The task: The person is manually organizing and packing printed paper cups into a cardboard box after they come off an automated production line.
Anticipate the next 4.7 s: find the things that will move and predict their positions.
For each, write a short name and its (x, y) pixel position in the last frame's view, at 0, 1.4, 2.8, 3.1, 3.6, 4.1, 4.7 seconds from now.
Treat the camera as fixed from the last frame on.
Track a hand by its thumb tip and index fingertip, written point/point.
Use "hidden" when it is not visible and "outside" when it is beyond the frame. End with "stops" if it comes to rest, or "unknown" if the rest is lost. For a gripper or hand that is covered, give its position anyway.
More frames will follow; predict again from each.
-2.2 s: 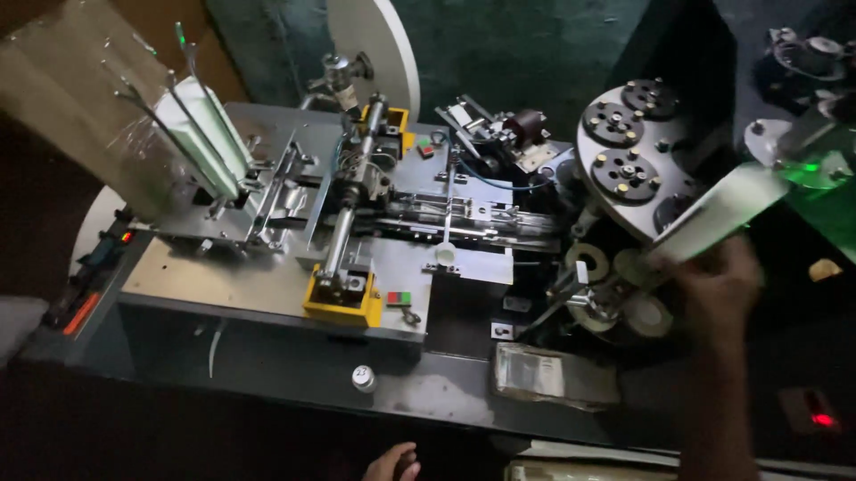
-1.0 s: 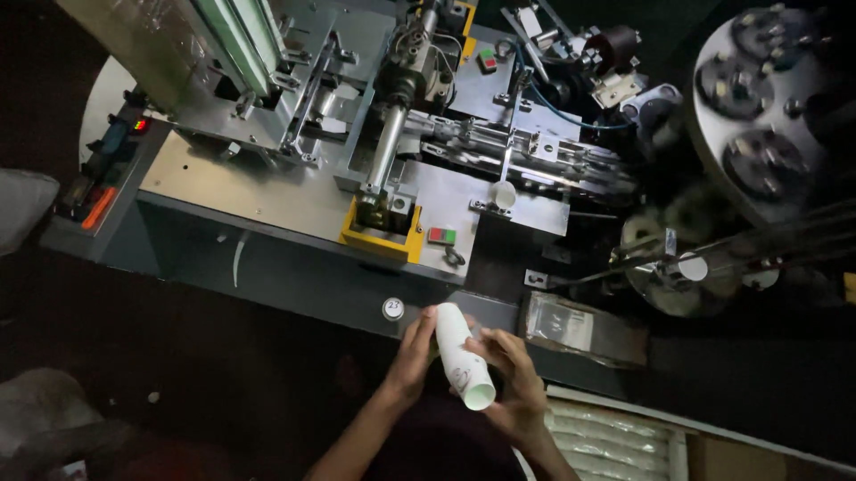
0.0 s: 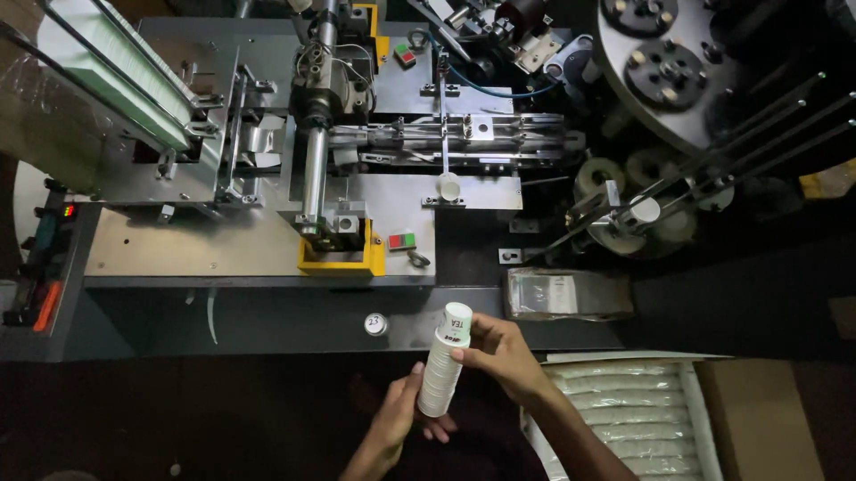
stack of white printed paper cups: (445, 359) (427, 409) (422, 416) (432, 420) (448, 397) (449, 394) (459, 196)
left hand: (414, 364)/(447, 391) (368, 351)/(392, 348) (381, 364)/(399, 342) (397, 375)/(416, 356) (411, 408)/(451, 424) (396, 377)/(425, 359) (406, 372)/(407, 353)
right hand: (454, 354)/(447, 327) (426, 448)/(441, 415) (424, 461)/(441, 420) (428, 460)/(444, 395) (449, 394)/(450, 357) (426, 429)/(424, 384) (441, 198)/(453, 172)

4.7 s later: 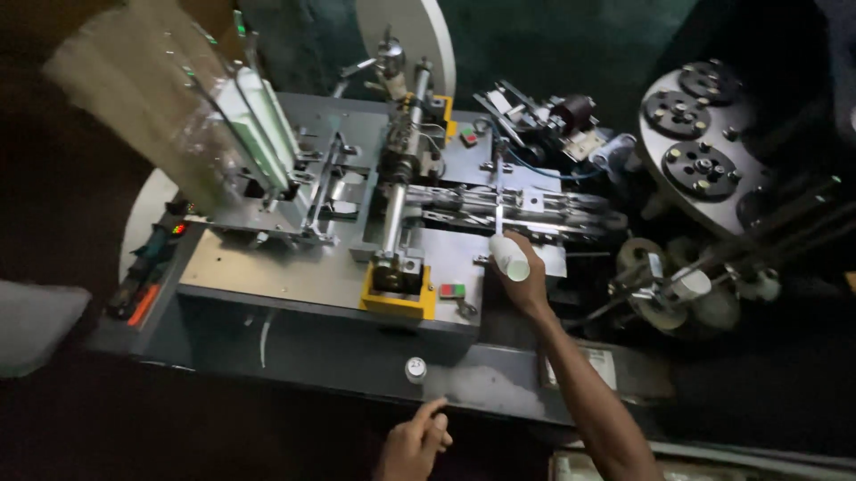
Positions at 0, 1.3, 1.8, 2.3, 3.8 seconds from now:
stack of white printed paper cups: (508, 257) (471, 411) (468, 410) (416, 431) (437, 421)
short stack of white paper cups: hidden hidden hidden (460, 379) (438, 377)
left hand: (442, 416)/(442, 400) (463, 437)/(455, 387) (459, 435)/(444, 384) (426, 447)/(419, 413) (443, 435)/(435, 407)
right hand: (492, 256)/(505, 235) (453, 436)/(455, 398) (445, 435)/(450, 403) (457, 392)/(462, 365) (441, 427)/(443, 409)

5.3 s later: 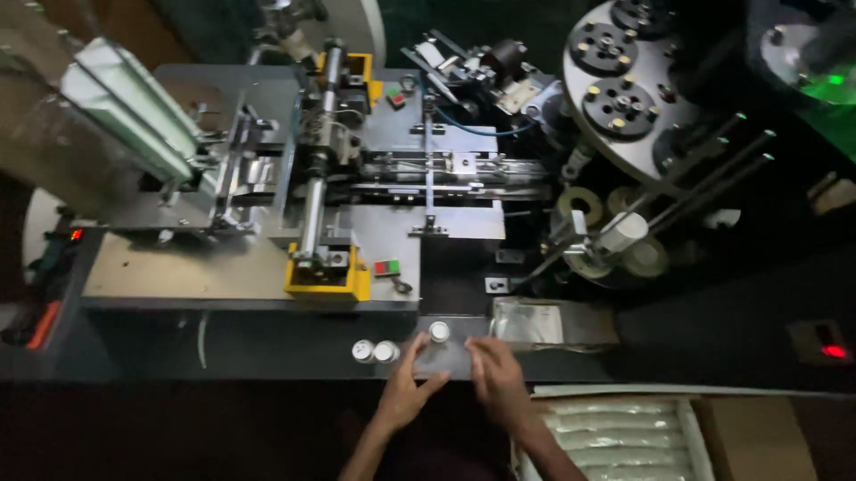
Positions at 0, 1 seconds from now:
left hand: (443, 374)/(424, 340) (381, 361)/(373, 370)
right hand: (479, 356)/(472, 342) (400, 407)/(392, 403)

